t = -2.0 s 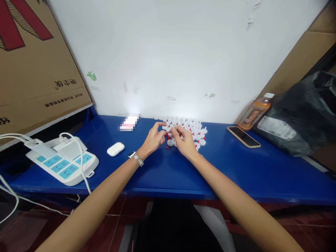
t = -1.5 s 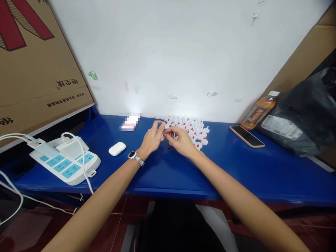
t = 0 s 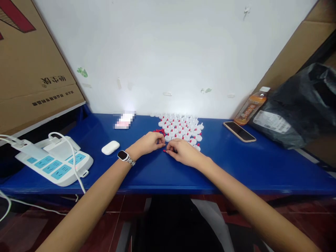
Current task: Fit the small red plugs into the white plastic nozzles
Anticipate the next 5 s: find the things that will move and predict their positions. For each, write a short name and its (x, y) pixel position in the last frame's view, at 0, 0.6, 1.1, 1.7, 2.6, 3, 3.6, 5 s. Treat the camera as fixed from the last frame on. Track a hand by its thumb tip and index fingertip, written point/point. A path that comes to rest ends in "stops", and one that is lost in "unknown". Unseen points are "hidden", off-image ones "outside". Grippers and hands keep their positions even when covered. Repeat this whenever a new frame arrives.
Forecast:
white plastic nozzle: hidden hidden hidden hidden (151, 115) (150, 122) (146, 128) (157, 131)
small red plug: (165, 150) (163, 148) (161, 129) hidden hidden hidden hidden hidden
small red plug: hidden hidden hidden hidden hidden hidden (154, 136) (161, 128)
left hand: (164, 145)/(163, 146) (159, 142)/(158, 141) (160, 138)/(161, 139) (151, 131)/(153, 130) (153, 130)/(150, 132) (157, 129)/(150, 116) (149, 131)/(149, 130) (164, 134)/(161, 134)
right hand: (169, 151)/(168, 153) (165, 149)/(165, 151) (163, 129)/(162, 131) (166, 125)/(166, 130) (152, 113)/(152, 112) (152, 117)/(153, 118) (155, 137)/(158, 136) (161, 126)/(162, 128)

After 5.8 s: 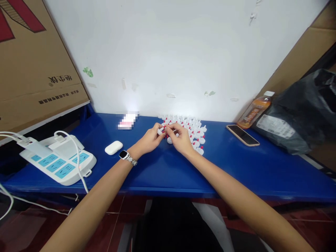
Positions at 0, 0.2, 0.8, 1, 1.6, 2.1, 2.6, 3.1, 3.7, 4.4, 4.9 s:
white plastic nozzle: (160, 131) (160, 131) (161, 139) (165, 143) (174, 140) (174, 140) (174, 140) (174, 140) (174, 140) hidden hidden
white plastic nozzle: hidden hidden hidden hidden (163, 117) (162, 116) (158, 129) (153, 127) (159, 129) (159, 129) (165, 137)
small red plug: (164, 128) (163, 128) (162, 134) (165, 138) hidden hidden hidden hidden hidden hidden hidden
small red plug: hidden hidden hidden hidden hidden hidden hidden (158, 137) (165, 125) (165, 125) (167, 132)
left hand: (167, 133)/(165, 131) (166, 133)/(164, 130) (154, 135)/(158, 125) (151, 134)/(157, 128) (153, 134)/(158, 130) (152, 133)/(157, 131) (162, 132)/(163, 127) (157, 131)/(156, 127) (163, 134)/(164, 127) (164, 132)/(164, 122) (155, 134)/(159, 128)
right hand: (166, 127)/(164, 131) (165, 128)/(164, 131) (163, 135)/(164, 137) (166, 139)/(165, 142) (169, 122)/(170, 123) (165, 114)/(165, 114) (163, 124)/(162, 128) (159, 139)/(160, 140) (165, 124)/(165, 126) (166, 123)/(166, 130) (168, 135)/(169, 135)

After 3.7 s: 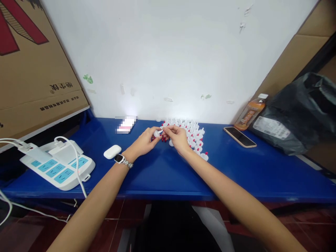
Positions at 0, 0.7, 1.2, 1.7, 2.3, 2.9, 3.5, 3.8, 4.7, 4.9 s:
white plastic nozzle: (157, 133) (158, 133) (163, 140) (169, 142) stops
white plastic nozzle: hidden hidden hidden hidden (157, 119) (155, 119) (151, 130) (152, 132) (160, 135) (160, 135)
small red plug: (163, 129) (162, 129) (165, 135) hidden hidden hidden hidden hidden hidden hidden
small red plug: hidden hidden hidden hidden hidden hidden hidden (163, 138) (166, 129) (165, 131)
left hand: (161, 137)/(162, 131) (162, 135)/(162, 126) (153, 138)/(157, 132) (155, 135)/(155, 136) (154, 135)/(154, 136) (153, 134)/(153, 133) (157, 132)/(154, 135) (158, 133)/(155, 137) (165, 137)/(163, 138) (166, 137)/(164, 138)
right hand: (163, 128)/(163, 130) (164, 127)/(163, 134) (166, 138)/(167, 138) (169, 132)/(169, 133) (159, 118)/(159, 116) (157, 117)/(156, 118) (163, 135)/(164, 135) (164, 139)/(166, 140) (165, 127)/(165, 130) (165, 128)/(165, 132)

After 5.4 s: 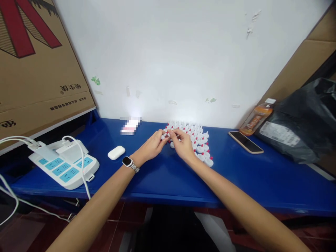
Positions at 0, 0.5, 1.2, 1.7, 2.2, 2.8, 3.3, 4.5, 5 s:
white plastic nozzle: (164, 136) (156, 128) (172, 123) hidden hidden hidden hidden hidden hidden
white plastic nozzle: hidden hidden hidden hidden (216, 131) (216, 131) (214, 130) (160, 142) (165, 146)
pile of white plastic nozzles: (193, 139) (193, 139) (193, 139) (196, 137) (190, 131) (192, 131) (188, 132) stops
small red plug: (169, 133) (158, 123) hidden hidden hidden hidden hidden hidden hidden
small red plug: hidden hidden hidden hidden hidden hidden hidden (169, 151) (171, 143)
left hand: (168, 138)/(166, 139) (161, 134)/(156, 124) (166, 139)/(165, 136) (198, 155)/(198, 139) (197, 139)/(197, 129) (202, 139)/(202, 134) (201, 139)/(201, 136) (165, 145)/(161, 147) (170, 149)/(166, 151)
right hand: (169, 131)/(167, 138) (158, 122)/(159, 123) (176, 122)/(176, 125) (199, 151)/(199, 138) (198, 136)/(197, 129) (219, 132)/(217, 129) (217, 128)/(214, 129) (169, 151)/(169, 150) (171, 143)/(172, 144)

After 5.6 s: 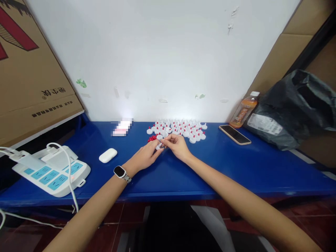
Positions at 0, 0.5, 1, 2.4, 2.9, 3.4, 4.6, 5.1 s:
white plastic nozzle: (159, 146) (160, 143) (169, 141) hidden hidden (170, 140) stops
white plastic nozzle: hidden hidden hidden (144, 132) (147, 134) (154, 137) (163, 138) (165, 141)
small red plug: (162, 141) (162, 138) (170, 137) hidden hidden hidden hidden hidden
small red plug: hidden hidden hidden hidden (157, 141) (163, 129) (165, 133) (166, 136)
left hand: (163, 149)/(160, 151) (164, 146)/(163, 146) (156, 140)/(156, 138) (151, 134)/(148, 135) (155, 136)/(151, 139) (160, 139)/(156, 141) (159, 143)/(157, 139) (157, 139)/(155, 142)
right hand: (161, 140)/(164, 143) (161, 138)/(163, 140) (171, 138)/(170, 139) (158, 143)/(157, 143) (157, 143)/(159, 143) (163, 130)/(164, 131) (165, 134)/(168, 135) (166, 136)/(166, 135)

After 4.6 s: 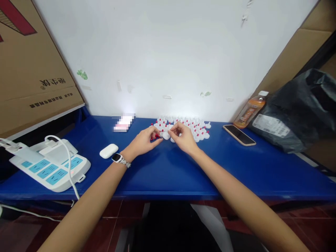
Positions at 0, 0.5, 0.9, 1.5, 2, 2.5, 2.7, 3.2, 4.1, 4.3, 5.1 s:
white plastic nozzle: hidden hidden (167, 117) (161, 123) (150, 131) (151, 132) (154, 133) (160, 135) (159, 134) (161, 137) (167, 138)
small red plug: hidden hidden hidden hidden hidden (160, 138) (165, 128) (164, 129) (161, 130) (162, 132) hidden
left hand: (162, 140)/(159, 136) (159, 137)/(157, 139) (162, 131)/(160, 134) (158, 132)/(155, 123) (155, 133)/(154, 133) (157, 135)/(155, 136) (161, 135)/(158, 136) (166, 138)/(163, 139) (165, 138)/(164, 124) (166, 141)/(165, 124) (151, 132)/(157, 132)
right hand: (168, 131)/(171, 132) (169, 134)/(169, 132) (166, 117)/(166, 118) (164, 119)/(164, 120) (160, 139)/(159, 140) (160, 139)/(161, 141) (166, 129)/(165, 129) (164, 127)/(164, 129) (162, 129)/(165, 132) (160, 131)/(164, 133) (169, 119)/(168, 119)

